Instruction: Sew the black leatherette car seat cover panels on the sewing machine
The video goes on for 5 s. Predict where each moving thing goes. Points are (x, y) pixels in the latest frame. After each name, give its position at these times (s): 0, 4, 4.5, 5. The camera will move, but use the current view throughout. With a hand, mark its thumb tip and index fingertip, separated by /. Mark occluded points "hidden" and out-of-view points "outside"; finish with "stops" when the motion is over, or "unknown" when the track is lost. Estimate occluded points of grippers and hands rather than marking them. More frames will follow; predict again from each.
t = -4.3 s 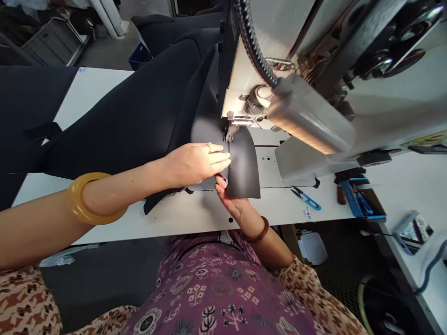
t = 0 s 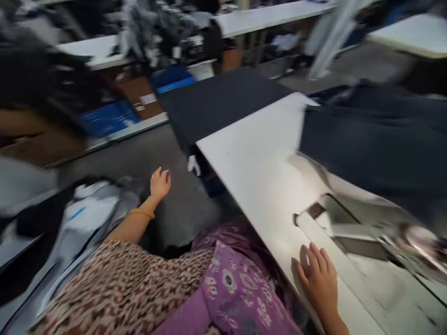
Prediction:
black seat cover with grey backing: (77, 228) (220, 171) (280, 211) (292, 194)
right hand: (295, 261)/(303, 247) (286, 174)/(294, 169) unknown

